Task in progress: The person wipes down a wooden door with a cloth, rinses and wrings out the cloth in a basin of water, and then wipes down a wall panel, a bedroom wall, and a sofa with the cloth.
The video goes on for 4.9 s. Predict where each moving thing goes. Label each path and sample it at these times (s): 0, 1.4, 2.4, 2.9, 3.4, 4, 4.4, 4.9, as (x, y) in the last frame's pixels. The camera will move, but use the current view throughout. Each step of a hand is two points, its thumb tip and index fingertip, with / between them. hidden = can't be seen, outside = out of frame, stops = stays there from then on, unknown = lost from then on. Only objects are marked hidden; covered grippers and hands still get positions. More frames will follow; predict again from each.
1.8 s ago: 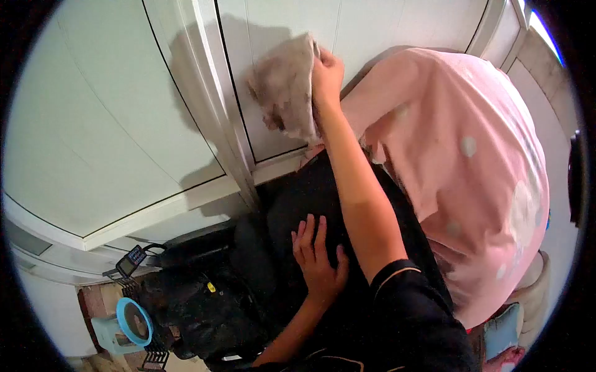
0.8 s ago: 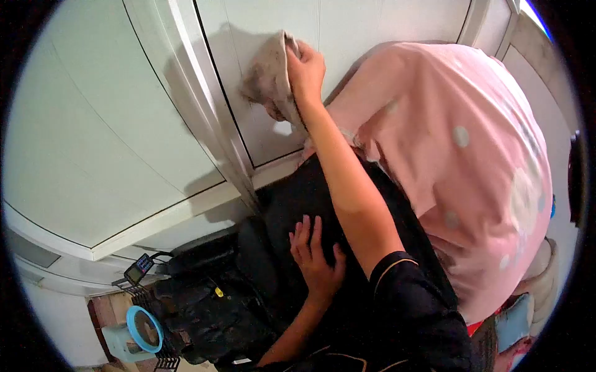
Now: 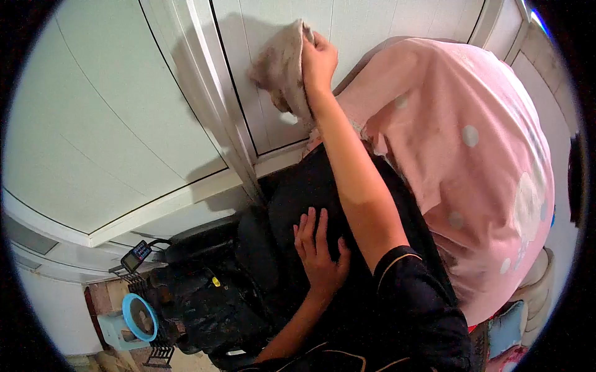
grey-brown cleaning cloth: (281, 70) (287, 83) (258, 106) (239, 135) (251, 157) (271, 195) (268, 196) (227, 14)
right hand: (301, 26)/(301, 39) (305, 49)/(303, 54) (268, 78)/(275, 79) (248, 90)/(251, 89) unknown

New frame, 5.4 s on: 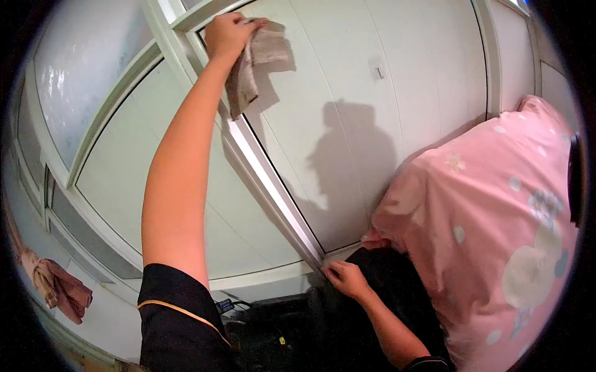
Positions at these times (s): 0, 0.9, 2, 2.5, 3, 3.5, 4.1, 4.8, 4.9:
grey-brown cleaning cloth: (253, 60) (315, 245) (280, 278) (277, 84) (289, 77) (276, 85) (278, 83) (280, 86) (281, 87)
left hand: (271, 24)/(243, 36) (303, 211)/(293, 216) (248, 263)/(246, 259) (254, 30)/(238, 44) (254, 24)/(242, 42) (260, 26)/(242, 50) (257, 23)/(241, 47) (255, 21)/(241, 39) (253, 21)/(240, 39)
right hand: (326, 270)/(332, 270) (341, 259)/(329, 249) (322, 269)/(321, 271) (317, 285)/(319, 284) (318, 288)/(318, 289) stops

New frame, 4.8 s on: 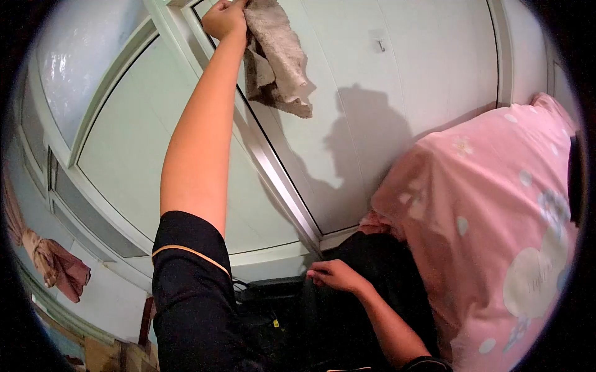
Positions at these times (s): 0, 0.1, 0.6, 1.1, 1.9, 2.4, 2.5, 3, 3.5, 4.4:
grey-brown cleaning cloth: (277, 58) (277, 59) (274, 72) (285, 53) (308, 68) (301, 323) (294, 355) outside outside hidden
left hand: outside/(236, 12) outside/(235, 12) (260, 11)/(240, 37) outside/(242, 17) (271, 9)/(261, 35) (280, 321)/(276, 330) (274, 348)/(274, 355) outside outside unknown
right hand: (311, 273)/(312, 275) (310, 274)/(312, 275) (310, 273)/(312, 275) (310, 274)/(311, 275) (313, 272)/(314, 273) (317, 269)/(315, 263) (313, 266)/(315, 265) outside/(275, 370) outside unknown

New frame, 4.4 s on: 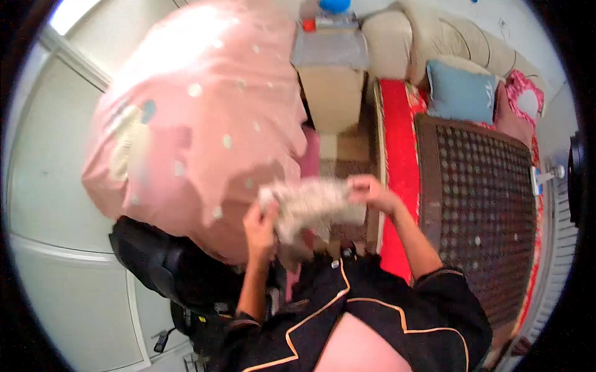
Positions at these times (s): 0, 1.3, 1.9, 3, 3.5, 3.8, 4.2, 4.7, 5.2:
grey-brown cleaning cloth: (307, 205) (339, 21) (345, 23) outside outside outside outside outside outside
left hand: (276, 202)/(276, 196) (307, 27)/(308, 22) (305, 14)/(317, 15) outside outside outside outside (293, 1)/(295, 2) (304, 8)/(307, 8)
right hand: (350, 204)/(341, 196) (376, 17)/(372, 16) (377, 25)/(369, 27) outside outside outside outside outside outside

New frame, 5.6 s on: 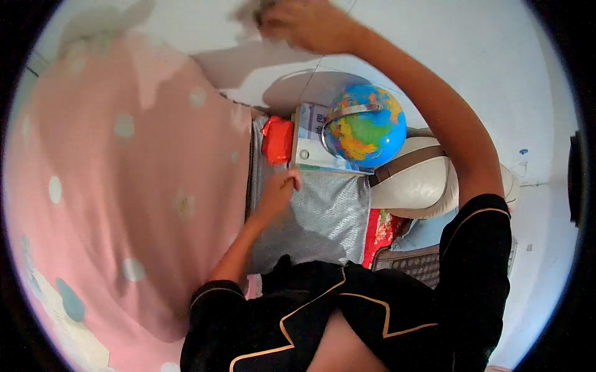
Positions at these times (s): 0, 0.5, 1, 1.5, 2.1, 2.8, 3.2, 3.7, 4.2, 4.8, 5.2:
grey-brown cleaning cloth: (264, 16) (257, 61) (250, 73) hidden hidden (535, 108) (495, 75) (476, 149) (447, 210) (443, 257) (505, 186)
left hand: (294, 182)/(296, 187) (251, 171)/(255, 175) (247, 165)/(249, 168) (251, 171)/(256, 168) (395, 115)/(401, 98) (480, 24)/(496, 4) (472, 16)/outside (487, 38)/(492, 2) (473, 182)/(478, 168) stops
right hand: (290, 42)/(269, 32) (278, 84)/(267, 82) (263, 86)/(248, 84) unknown

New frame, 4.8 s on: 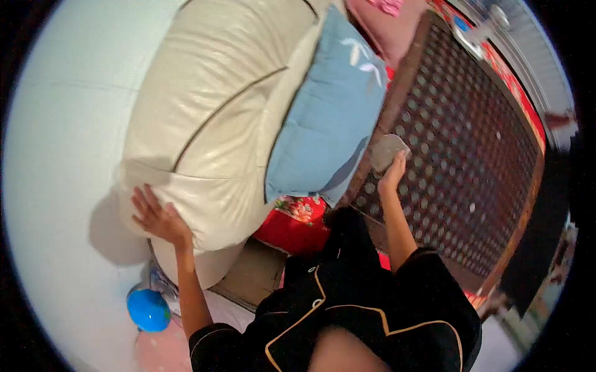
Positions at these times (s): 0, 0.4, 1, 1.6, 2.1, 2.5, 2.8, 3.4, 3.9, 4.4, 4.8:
grey-brown cleaning cloth: (387, 153) (209, 1) (122, 149) (128, 118) (162, 46) (154, 49) (157, 44) (156, 46) (156, 48) (154, 47) (160, 47)
left hand: (165, 198)/(143, 185) (165, 211)/(145, 193) (163, 225)/(159, 203) (160, 225)/(153, 207) (152, 217)/(146, 204) (137, 106)/(126, 85) (170, 59)/(144, 43) unknown
right hand: (400, 149)/(396, 143) outside (134, 172)/(117, 164) (143, 156)/(120, 148) (165, 85)/(146, 76) (149, 84)/(140, 64) outside outside outside (325, 16)/(318, 25) (429, 108)/(412, 123)

